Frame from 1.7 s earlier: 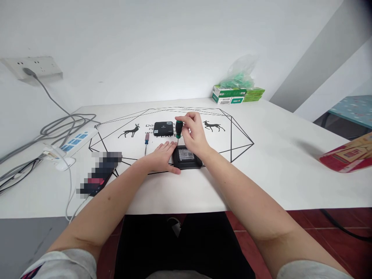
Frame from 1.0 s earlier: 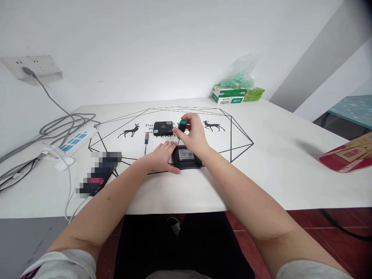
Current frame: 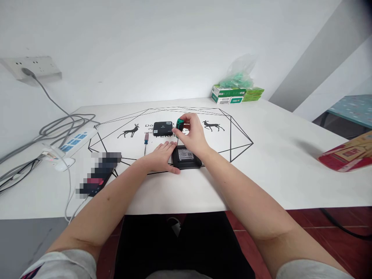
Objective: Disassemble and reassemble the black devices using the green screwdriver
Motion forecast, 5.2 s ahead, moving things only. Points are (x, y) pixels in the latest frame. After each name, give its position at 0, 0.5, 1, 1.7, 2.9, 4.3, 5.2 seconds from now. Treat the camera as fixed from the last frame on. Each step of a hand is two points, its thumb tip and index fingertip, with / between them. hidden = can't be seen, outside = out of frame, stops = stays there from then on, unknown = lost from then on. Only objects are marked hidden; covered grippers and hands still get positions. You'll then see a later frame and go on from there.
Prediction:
left hand: (183, 174)/(177, 142) (183, 173)/(178, 142) (183, 174)/(177, 142) (182, 174)/(177, 143) (182, 174)/(176, 143) (182, 162)/(176, 140) (177, 164)/(176, 142)
right hand: (175, 129)/(179, 120) (185, 129)/(177, 119) (176, 129)/(180, 118) (179, 126)/(182, 116) (174, 129)/(176, 117) (180, 124)/(184, 112) (181, 124)/(185, 113)

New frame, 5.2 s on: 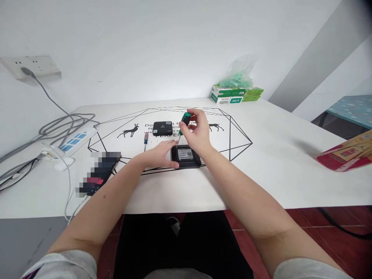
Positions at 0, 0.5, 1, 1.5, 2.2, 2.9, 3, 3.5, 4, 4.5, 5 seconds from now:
green and black screwdriver: (184, 123) (179, 129) (175, 134) (176, 133) (175, 135) (177, 134) (177, 134) (176, 136) (178, 134) stops
right hand: (181, 124)/(185, 112) (176, 130)/(178, 119) (171, 136)/(173, 127) (172, 130)/(173, 125) (179, 127)/(175, 126) (176, 128)/(174, 126) (179, 127)/(174, 126) (172, 128)/(176, 126) (174, 129)/(176, 124) (180, 125)/(174, 124) (174, 130)/(178, 123)

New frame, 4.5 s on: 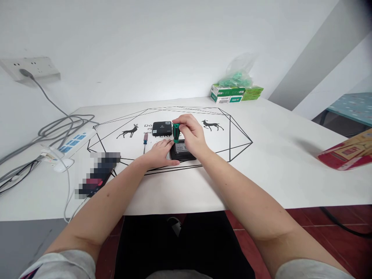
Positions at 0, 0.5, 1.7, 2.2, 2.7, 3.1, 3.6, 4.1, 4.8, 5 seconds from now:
green and black screwdriver: (176, 134) (178, 133) (175, 133) (177, 132) (180, 129) (182, 127) (180, 129) (175, 132) stops
right hand: (179, 125)/(173, 124) (173, 130)/(177, 123) (170, 132)/(172, 122) (173, 130)/(173, 121) (176, 127)/(178, 118) (178, 125)/(180, 116) (175, 128)/(177, 118) (170, 133)/(171, 124) (169, 134)/(171, 123) (171, 132)/(174, 121)

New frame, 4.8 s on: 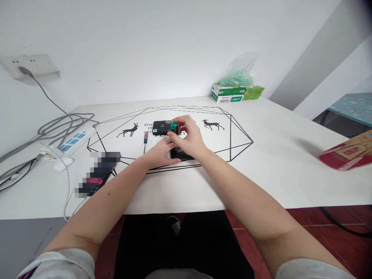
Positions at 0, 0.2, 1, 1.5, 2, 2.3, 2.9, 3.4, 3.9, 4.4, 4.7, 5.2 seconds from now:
green and black screwdriver: (174, 131) (175, 129) (189, 120) (205, 119) (204, 129) (204, 139) stops
small red and blue screwdriver: (145, 139) (145, 139) (145, 139) (147, 136) (149, 134) (150, 129) (146, 129) (147, 129) (148, 129) (144, 133) (146, 133) (151, 136)
black device cover with label and metal plate: (182, 152) (182, 152) (182, 152) (182, 152) (182, 152) (180, 149) (170, 149) (169, 149) (169, 148) (171, 149) stops
black device case shell: (183, 155) (183, 155) (183, 155) (183, 155) (183, 155) (180, 155) (169, 153) (169, 154) (169, 154) (171, 155) stops
left hand: (179, 161)/(184, 147) (180, 161)/(183, 148) (166, 142)/(168, 145) (149, 137)/(149, 135) (152, 127)/(148, 132) (154, 124)/(149, 127) (154, 125)/(145, 123) (154, 127)/(148, 125) (156, 129)/(151, 126) (151, 131)/(139, 124) (152, 130)/(142, 123) (158, 134)/(149, 126)
right hand: (169, 133)/(171, 123) (171, 131)/(174, 120) (186, 116)/(193, 108) (202, 122)/(203, 116) (189, 142)/(189, 129) (183, 163)/(175, 141) (169, 162)/(165, 140) (168, 162)/(165, 140) (168, 163)/(165, 141) (173, 163)/(165, 141) (178, 164)/(166, 143) (179, 164)/(166, 144)

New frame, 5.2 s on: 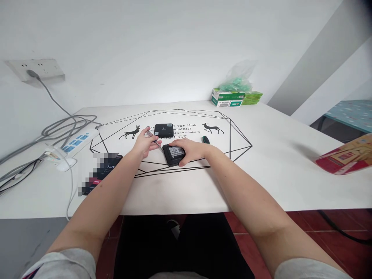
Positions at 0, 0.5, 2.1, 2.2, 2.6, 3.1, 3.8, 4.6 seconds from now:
small red and blue screwdriver: (153, 138) (145, 140) (140, 144) stops
black device cover with label and metal plate: (175, 153) (177, 152) (186, 144) (184, 149) (179, 164) (177, 167) stops
black device case shell: (174, 159) (176, 159) (180, 154) (173, 153) (174, 149) (174, 149) (175, 153) (175, 149)
left hand: (160, 137)/(151, 129) (150, 139)/(144, 127) (177, 162)/(175, 145) (175, 159)/(173, 147) (167, 156)/(170, 147) (171, 154)/(168, 149) (170, 153)/(169, 139) (165, 140)/(170, 139)
right hand: (180, 166)/(167, 146) (180, 167)/(171, 145) (183, 138)/(175, 130) (185, 136)/(174, 136) (192, 171)/(188, 158) (179, 150)/(178, 148) (169, 148)/(169, 148) (185, 133)/(187, 138)

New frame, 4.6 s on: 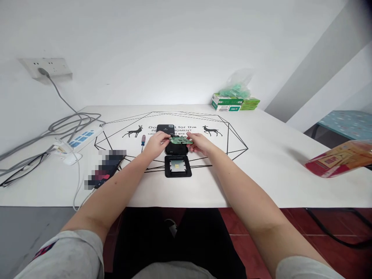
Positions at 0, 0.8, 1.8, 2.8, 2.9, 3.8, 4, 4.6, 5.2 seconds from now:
green circuit board: (181, 140) (196, 141) (203, 144) stops
left hand: (167, 140)/(171, 139) (169, 153)/(166, 149) (170, 149)/(167, 136) (170, 170)/(168, 162) (170, 171)/(168, 162) (173, 173)/(173, 155) (173, 172)/(174, 156) (173, 173)/(169, 162) (173, 173)/(174, 153)
right hand: (187, 134)/(188, 139) (200, 136)/(200, 133) (205, 137)/(211, 134) (172, 137)/(174, 123) (171, 137)/(173, 123) (170, 135)/(168, 132) (173, 133)/(166, 132) (177, 130)/(171, 130) (171, 134)/(170, 128)

